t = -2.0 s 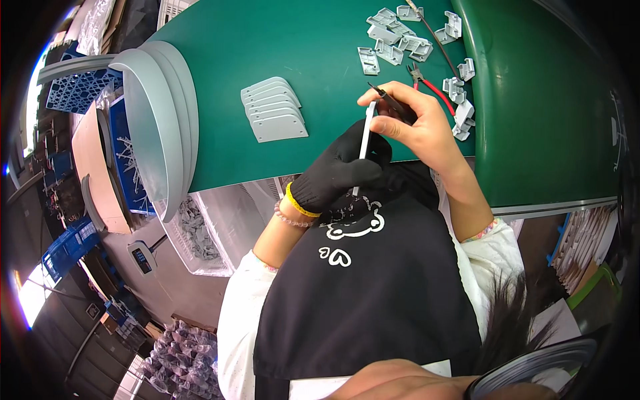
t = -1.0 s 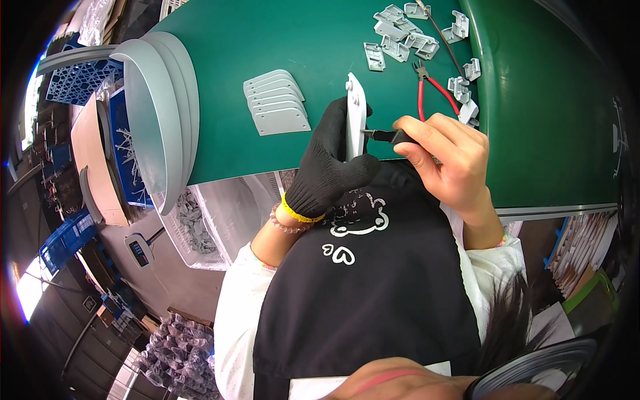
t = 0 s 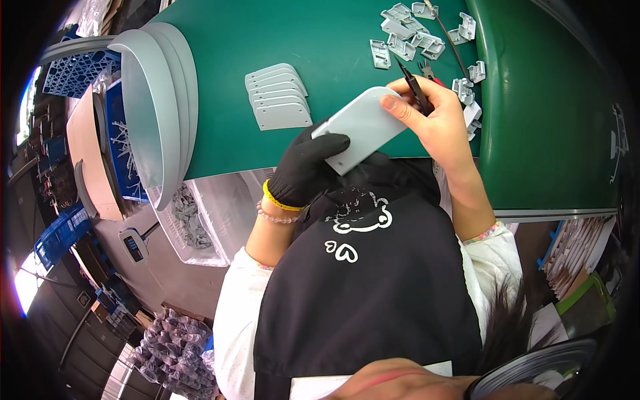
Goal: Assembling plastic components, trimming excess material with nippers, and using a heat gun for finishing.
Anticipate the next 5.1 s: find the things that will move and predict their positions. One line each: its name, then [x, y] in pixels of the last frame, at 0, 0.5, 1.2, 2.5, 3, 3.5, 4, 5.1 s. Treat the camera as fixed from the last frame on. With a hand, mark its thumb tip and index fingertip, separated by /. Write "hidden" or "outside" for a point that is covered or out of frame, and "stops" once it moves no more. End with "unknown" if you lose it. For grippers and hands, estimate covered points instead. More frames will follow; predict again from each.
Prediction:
gray plastic plate with holes: [360, 128] [347, 130] [314, 125] [291, 122] [291, 122] hidden hidden hidden
black craft knife: [415, 88] [397, 73] [380, 82] stops
left hand: [345, 135]/[370, 126] [330, 135]/[338, 125] [288, 124]/[307, 126] [278, 137]/[244, 116] [301, 96]/[276, 63] [346, 107]/[354, 100] [276, 122]/[277, 113] [327, 169]/[335, 168]
right hand: [380, 107]/[383, 100] [367, 87]/[374, 92] [386, 94]/[386, 75] [334, 109]/[342, 106] [510, 103]/[516, 90] unknown

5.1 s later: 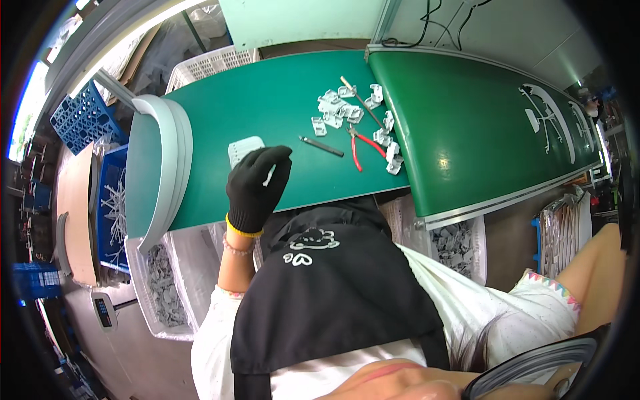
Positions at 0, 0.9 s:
left hand: [281, 160]/[284, 152] [263, 160]/[263, 153]

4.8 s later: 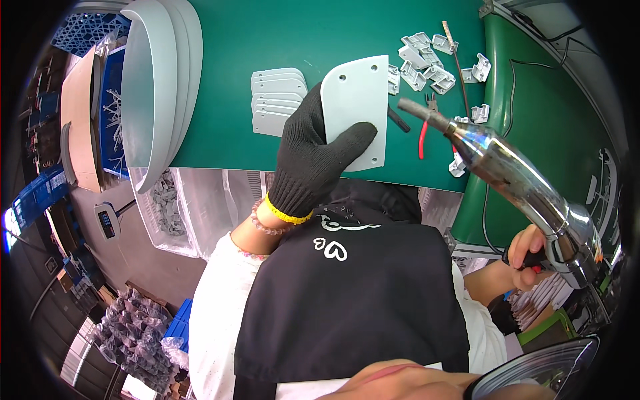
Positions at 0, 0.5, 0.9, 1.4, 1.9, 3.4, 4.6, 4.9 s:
gray plastic plate with holes: [356, 110] [353, 105] [353, 96] [347, 94] [351, 96] [341, 101] [347, 104] [348, 104]
chrome heat gun: [525, 195] [555, 167] [500, 184] [486, 180] [486, 181] [492, 181] [483, 184] [481, 185]
left hand: [372, 131]/[358, 87] [372, 126]/[356, 82] [366, 120]/[351, 75] [357, 121]/[339, 74] [357, 123]/[345, 76] [355, 122]/[343, 80] [351, 132]/[341, 81] [356, 131]/[339, 84]
right hand: [510, 285]/[538, 241] [544, 245]/[546, 215] [508, 259]/[502, 236] [491, 244]/[492, 226] [492, 247]/[493, 229] [505, 217]/[491, 223] unknown

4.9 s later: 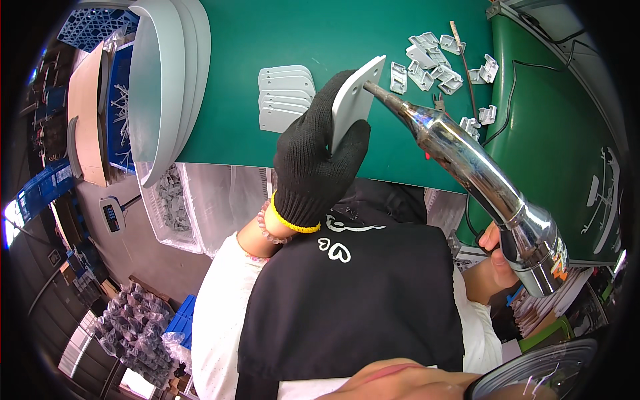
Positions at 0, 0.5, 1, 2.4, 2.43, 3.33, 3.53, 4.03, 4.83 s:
gray plastic plate with holes: [355, 100] [355, 101] hidden [350, 130] [350, 130] [353, 107] [354, 106] [353, 108] [357, 50]
chrome heat gun: [487, 185] [488, 186] [486, 186] [509, 172] [509, 171] [483, 182] [485, 183] [486, 182] [504, 169]
right hand: [500, 260]/[503, 219] [442, 121]/[443, 94] [497, 258]/[500, 217] [511, 249]/[504, 237] [511, 249]/[504, 237] [489, 249]/[493, 218] [497, 243]/[497, 220] [509, 248]/[503, 237] [499, 235]/[498, 228]

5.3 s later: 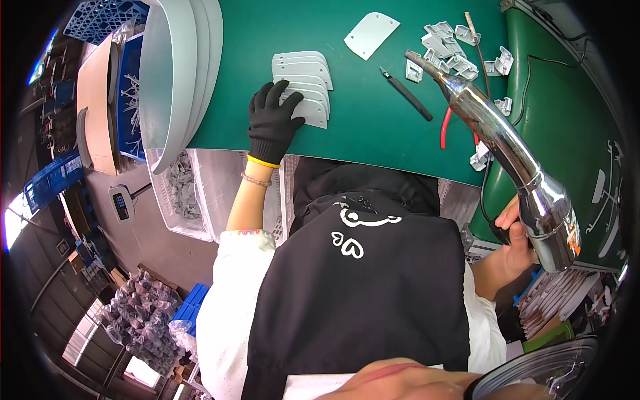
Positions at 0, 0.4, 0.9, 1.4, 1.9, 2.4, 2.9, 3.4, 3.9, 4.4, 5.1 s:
gray plastic plate with holes: [307, 113] [309, 102] [366, 102] [371, 103] [371, 102] [368, 103] [370, 98] [366, 93] [365, 92] [362, 94] [377, 59]
chrome heat gun: [515, 160] [508, 167] [487, 169] [488, 170] [491, 170] [489, 170] [490, 171] [490, 172] [490, 171] [491, 171] [533, 162]
left hand: [300, 118]/[298, 96] [319, 123]/[317, 111] [374, 115]/[387, 97] [380, 117]/[394, 104] [381, 117]/[391, 103] [381, 120]/[388, 101] [383, 120]/[384, 86] [381, 119]/[375, 77] [380, 118]/[376, 78] [376, 117]/[378, 85] [381, 63]/[371, 53]
right hand: [510, 225]/[511, 215] [509, 231]/[505, 222] [499, 225]/[495, 220] [505, 219]/[501, 201] [502, 224]/[502, 216] [494, 234]/[497, 227] [495, 234]/[497, 226] [495, 234]/[496, 227] [494, 235]/[497, 226] [496, 230]/[499, 222] [527, 217]/[521, 216]

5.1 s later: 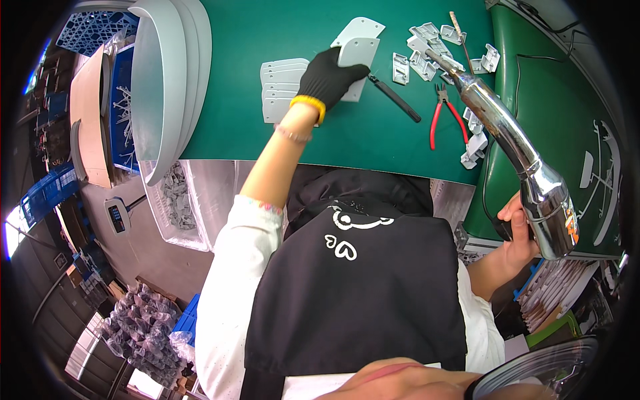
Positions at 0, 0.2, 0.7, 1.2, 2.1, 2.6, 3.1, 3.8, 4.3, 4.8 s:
gray plastic plate with holes: [357, 66] [362, 35] [355, 46] stops
gray plastic plate with holes: [277, 111] [277, 111] [277, 111] [292, 116] [284, 116] [340, 114] [339, 109] stops
chrome heat gun: [520, 155] [523, 155] [520, 159] [511, 151] [495, 163] [472, 170] stops
left hand: [363, 69]/[353, 59] [362, 48]/[346, 29] [306, 84]/[279, 58] [285, 119]/[276, 96] [303, 112]/[313, 89] [360, 119]/[363, 107] [364, 123]/[365, 110] [364, 124]/[363, 105] [365, 124]/[359, 94] [364, 125]/[357, 87]
right hand: [518, 209]/[512, 209] [521, 211]/[514, 211] [519, 215]/[512, 215] [511, 210]/[506, 211] [494, 224]/[494, 200] [479, 227]/[480, 222] stops

